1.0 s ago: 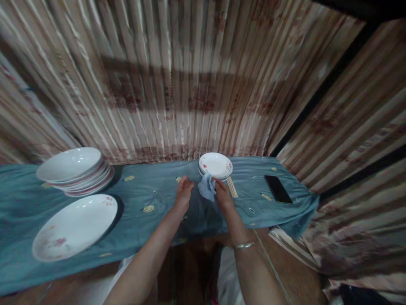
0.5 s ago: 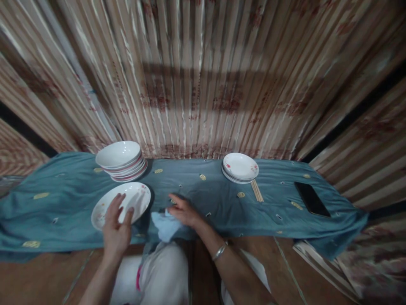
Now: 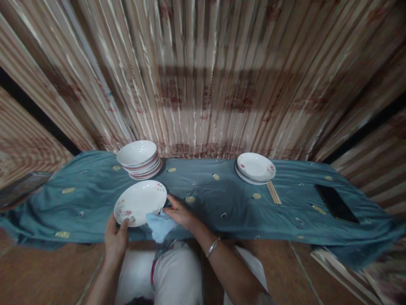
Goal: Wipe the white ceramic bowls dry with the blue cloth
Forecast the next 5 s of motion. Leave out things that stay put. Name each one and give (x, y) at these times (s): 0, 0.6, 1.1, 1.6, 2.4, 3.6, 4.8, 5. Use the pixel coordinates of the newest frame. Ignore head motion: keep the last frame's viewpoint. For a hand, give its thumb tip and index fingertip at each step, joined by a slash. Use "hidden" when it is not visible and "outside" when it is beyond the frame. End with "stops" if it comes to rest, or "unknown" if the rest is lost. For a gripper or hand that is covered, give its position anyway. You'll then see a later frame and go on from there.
shallow white floral bowl: (140, 202) (137, 205) (172, 198) (217, 190) (224, 198) stops
light blue cloth: (160, 225) (162, 229) (203, 208) (240, 193) (204, 198) (228, 205) (229, 189) (233, 196)
left hand: (128, 216)/(123, 209) (125, 220)/(115, 209) (164, 213)/(144, 203) (205, 198)/(194, 184) (204, 197)/(204, 192) (209, 199)/(203, 190) stops
right hand: (159, 211)/(159, 195) (162, 214)/(161, 197) (205, 194)/(200, 195) (247, 181)/(241, 185) (207, 204)/(199, 193) (235, 211)/(228, 204) (226, 198)/(224, 187) (235, 202)/(230, 197)

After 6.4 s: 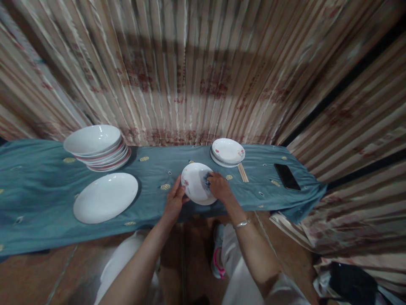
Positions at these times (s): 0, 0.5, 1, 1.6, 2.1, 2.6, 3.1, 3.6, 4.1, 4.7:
light blue cloth: (207, 180) (206, 205) (190, 201) (184, 172) (201, 167) (214, 183) (204, 202) (189, 185) (198, 178) (195, 193)
right hand: (211, 181)/(207, 181) (209, 204)/(199, 201) (192, 198)/(184, 193) (190, 181)/(183, 168) (205, 169)/(203, 162) (219, 187)/(220, 187) (206, 201)/(207, 203) (192, 188)/(187, 175) (201, 180)/(198, 172) (200, 198)/(194, 194)

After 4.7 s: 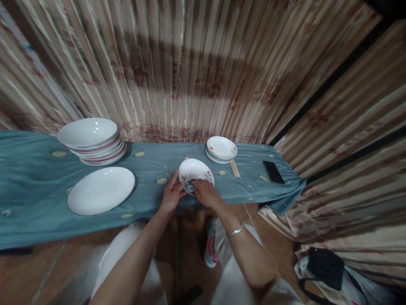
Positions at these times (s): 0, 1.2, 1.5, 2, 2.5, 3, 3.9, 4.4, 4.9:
shallow white floral bowl: (197, 177) (196, 178) (196, 177) (197, 177) (195, 178) (193, 179) (197, 163) (193, 163) (192, 164)
light blue cloth: (191, 186) (200, 183) (193, 188) (187, 182) (200, 180) (212, 172) (223, 160) (182, 161) (198, 154)
left hand: (187, 181)/(179, 170) (186, 181)/(179, 170) (186, 181)/(180, 171) (185, 182)/(180, 171) (183, 182)/(179, 172) (183, 183)/(176, 172) (197, 167)/(194, 169) (179, 168)/(181, 164) unknown
right hand: (196, 190)/(190, 187) (203, 188)/(200, 183) (197, 192)/(192, 188) (191, 183)/(184, 177) (204, 184)/(198, 180) (213, 171)/(211, 172) (224, 157)/(221, 154) (181, 172)/(178, 157) (199, 154)/(196, 147)

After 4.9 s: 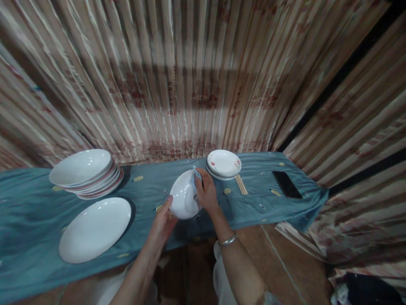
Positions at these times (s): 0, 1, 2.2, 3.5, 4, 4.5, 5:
light blue cloth: (197, 178) (197, 178) (207, 183) (193, 177) (207, 185) (216, 175) (199, 180)
right hand: (198, 178)/(195, 169) (196, 185)/(194, 172) (207, 177)/(202, 174) (193, 185)/(190, 172) (207, 178)/(202, 177) (214, 171)/(212, 173) (198, 176)/(195, 171)

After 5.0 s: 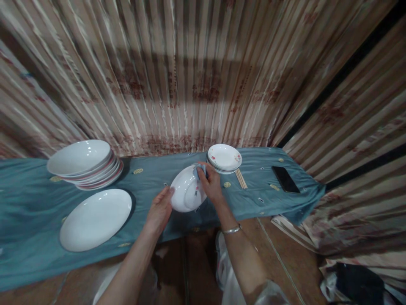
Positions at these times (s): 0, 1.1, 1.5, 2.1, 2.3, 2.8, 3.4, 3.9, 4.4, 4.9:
shallow white floral bowl: (188, 188) (181, 189) (177, 191) (177, 192) (177, 191) (178, 190) (180, 190) (179, 190) (183, 189) (188, 189)
light blue cloth: (200, 173) (197, 179) (192, 186) (188, 200) (183, 207) (172, 198) (184, 182) (191, 191) (175, 198) (170, 190)
left hand: (175, 187)/(176, 187) (166, 188)/(167, 189) (162, 190)/(167, 186) (159, 193)/(165, 187) (159, 192)/(164, 186) (162, 191)/(162, 189) (165, 191)/(166, 189) (163, 191)/(167, 186) unknown
right hand: (199, 168)/(196, 164) (201, 173)/(197, 169) (192, 189)/(197, 177) (183, 211)/(191, 192) (177, 224)/(184, 202) (166, 218)/(168, 196) (174, 196)/(184, 173) (180, 204)/(189, 184) (177, 212)/(169, 195) (169, 198)/(165, 181)

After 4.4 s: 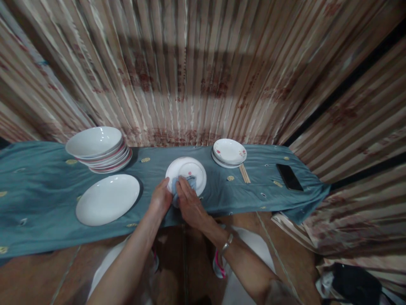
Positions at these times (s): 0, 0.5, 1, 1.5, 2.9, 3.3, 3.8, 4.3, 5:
light blue cloth: (180, 186) (176, 177) (192, 166) (199, 171) (180, 194) (194, 184) (203, 168) (181, 173) (209, 164)
right hand: (181, 199)/(175, 182) (175, 185)/(172, 168) (196, 164)/(196, 154) (205, 168)/(203, 160) (181, 198)/(184, 180) (195, 187)/(199, 176) (207, 164)/(205, 160) (179, 170)/(177, 161) (210, 156)/(206, 165)

